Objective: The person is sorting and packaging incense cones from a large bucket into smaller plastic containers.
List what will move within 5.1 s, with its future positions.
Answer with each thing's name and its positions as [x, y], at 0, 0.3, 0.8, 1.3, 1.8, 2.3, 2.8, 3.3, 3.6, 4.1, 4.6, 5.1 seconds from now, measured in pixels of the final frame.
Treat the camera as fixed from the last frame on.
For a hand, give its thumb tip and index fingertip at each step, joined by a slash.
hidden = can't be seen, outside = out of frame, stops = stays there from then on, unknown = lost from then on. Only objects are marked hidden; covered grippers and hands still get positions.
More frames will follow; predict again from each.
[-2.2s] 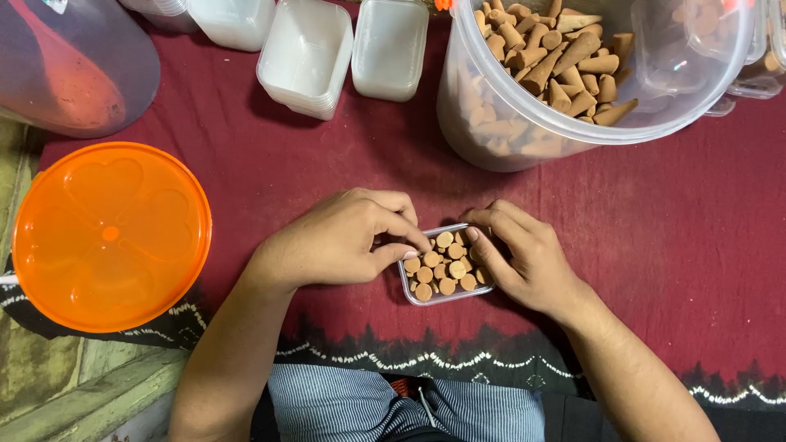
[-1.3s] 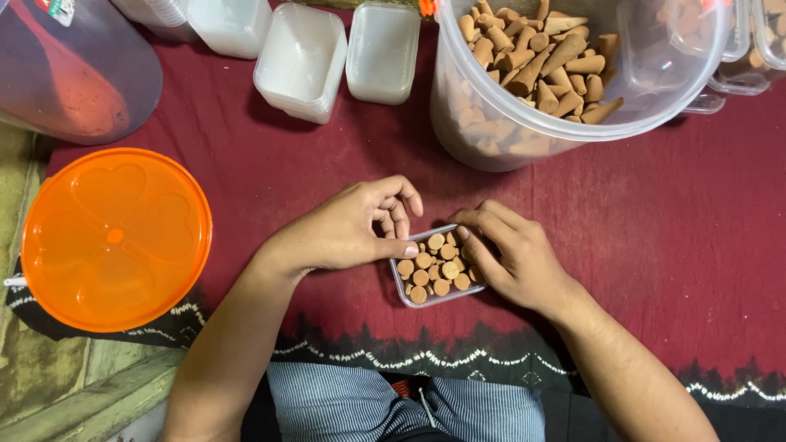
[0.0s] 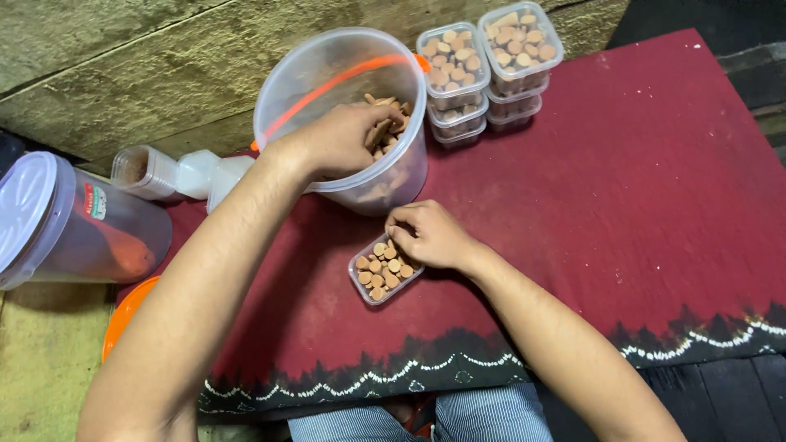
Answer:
brown incense cone: hidden hidden hidden hidden hidden [306, 252] [326, 245] [343, 239] [343, 240] [329, 248] [340, 248] [346, 252]
left hand: [398, 173]/[410, 126] [408, 169]/[411, 124] [394, 166]/[410, 155] [363, 159]/[372, 160] [324, 120]/[331, 117] [309, 246]/[308, 237] [352, 235]/[356, 226] [347, 247]/[348, 231] [347, 250]/[345, 235] [338, 252]/[336, 238] [344, 253]/[336, 248] [342, 259]/[337, 253]
right hand: [389, 229]/[395, 235] [384, 228]/[394, 233] [386, 225]/[386, 231] [384, 227]/[385, 232] [385, 227]/[386, 230] [386, 229]/[384, 231] [393, 239]/[399, 246] [393, 243]/[398, 245] [382, 241]/[387, 244] [374, 231]/[375, 232] [360, 250]/[357, 242] [347, 258]/[346, 253]

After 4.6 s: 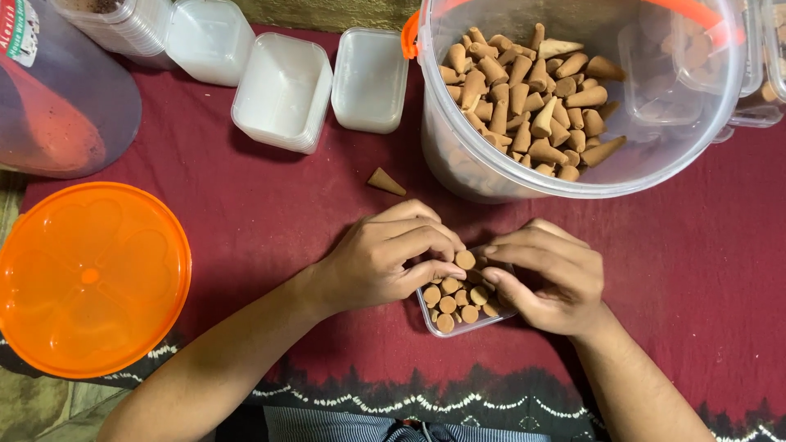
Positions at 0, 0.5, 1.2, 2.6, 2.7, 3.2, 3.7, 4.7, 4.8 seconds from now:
brown incense cone: [464, 260] [470, 267] [501, 264] hidden hidden hidden hidden hidden hidden
left hand: [467, 269]/[459, 258] [459, 275]/[453, 263] [442, 275]/[452, 265] [418, 232]/[426, 213] [415, 223]/[421, 200] [399, 208]/[402, 191] [403, 212]/[407, 190] [414, 235]/[416, 220] [419, 261]/[427, 225]
right hand: [481, 265]/[484, 254] [468, 276]/[472, 269] [505, 272]/[508, 270] [456, 287]/[453, 279] [455, 288]/[452, 278] [443, 292]/[438, 276] [430, 285]/[443, 274] [444, 312]/[445, 283] [458, 302]/[460, 274]

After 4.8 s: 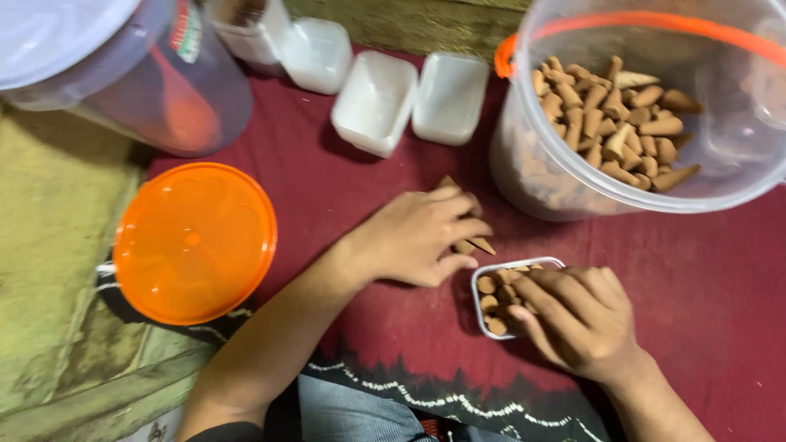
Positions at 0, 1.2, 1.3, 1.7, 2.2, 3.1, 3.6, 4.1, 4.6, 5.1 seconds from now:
brown incense cone: [481, 244] [491, 232] [500, 242] [518, 272] [555, 265] [581, 277] [589, 265] [560, 257] [555, 259] [554, 262]
brown incense cone: [463, 247] [476, 244] [478, 253] [482, 278] [492, 262] [512, 275] [510, 275] [496, 243] [496, 232] [486, 228]
left hand: [476, 264]/[486, 232] [494, 260]/[502, 226] [495, 274]/[510, 236] [500, 304]/[526, 267] [504, 281]/[525, 245] [506, 273]/[515, 259] [510, 270]/[508, 260] [500, 220]/[508, 211] [492, 207]/[496, 194] [491, 210]/[499, 201]
right hand: [513, 305]/[517, 278] [538, 272]/[545, 252] [542, 268]/[553, 243] [525, 283]/[539, 269] [557, 280]/[577, 284] [584, 287]/[612, 273] [604, 271]/[618, 267] [555, 263]/[558, 267] [557, 266]/[561, 275] [562, 272]/[559, 268]

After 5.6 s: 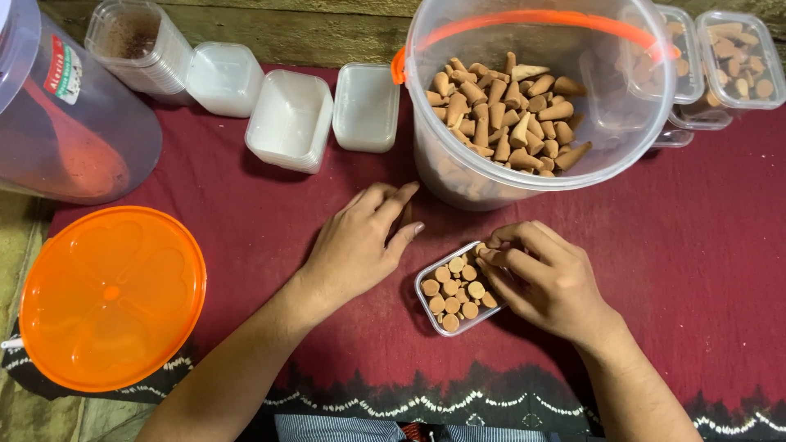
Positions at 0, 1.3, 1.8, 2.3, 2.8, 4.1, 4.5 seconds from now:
brown incense cone: [483, 250] [479, 250] [478, 252] [492, 271] [469, 274] [496, 268] [481, 306]
left hand: [413, 227]/[413, 189] [467, 332]/[465, 265] [467, 325]/[464, 264] [445, 351]/[457, 283] [449, 314]/[428, 299] [461, 340]/[464, 304] [463, 338]/[460, 301]
right hand: [486, 259]/[492, 265] [484, 259]/[483, 261] [482, 256]/[483, 262] [498, 280]/[499, 275] [475, 282]/[473, 279] [508, 274]/[508, 272] [499, 315]/[495, 321]

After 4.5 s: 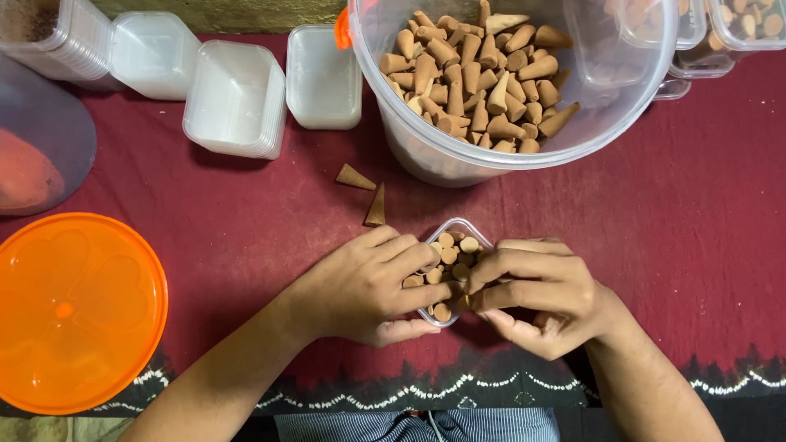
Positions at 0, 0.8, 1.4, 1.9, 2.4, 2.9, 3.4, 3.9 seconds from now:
brown incense cone: [462, 300] [450, 309] [465, 304] [455, 284] [484, 254] [482, 221] [481, 236] [480, 240]
left hand: [446, 330]/[441, 291] [446, 339]/[421, 291] [409, 285]/[412, 261] [428, 280]/[428, 244] [415, 266]/[426, 239] [414, 282]/[423, 248] [424, 300]/[429, 250] [429, 268]/[424, 243]
right hand: [480, 310]/[478, 314] [461, 327]/[458, 324] [479, 319]/[478, 309] [465, 292]/[472, 280] [498, 257]/[515, 245] [491, 218]/[503, 211] [490, 232]/[501, 226] [485, 229]/[482, 221]

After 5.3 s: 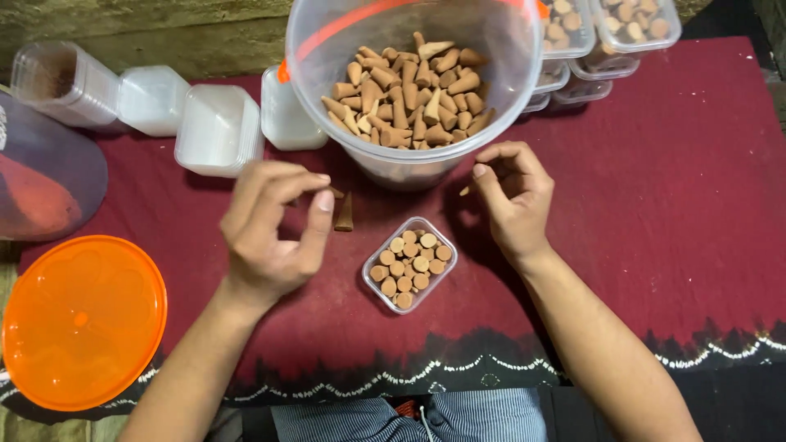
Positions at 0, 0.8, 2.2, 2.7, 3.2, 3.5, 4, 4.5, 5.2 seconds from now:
brown incense cone: [473, 185] [489, 183] [471, 189] [468, 190] [466, 193] [469, 184] hidden hidden hidden
brown incense cone: hidden hidden [421, 239] [409, 232] [416, 228] [409, 226] stops
left hand: [324, 190]/[321, 183] [407, 104]/[408, 99] [411, 236]/[428, 228] [410, 236]/[416, 220] [418, 247]/[423, 238] [410, 245]/[405, 201] [415, 237]/[412, 214] [408, 228]/[409, 215] [404, 240]/[403, 214]
right hand: [477, 164]/[482, 162] [493, 160]/[497, 155] [477, 166]/[475, 157] [470, 168]/[470, 156] [467, 172]/[467, 163] [456, 176]/[456, 173] [439, 204]/[435, 194] [439, 235]/[431, 241] [444, 236]/[432, 240]

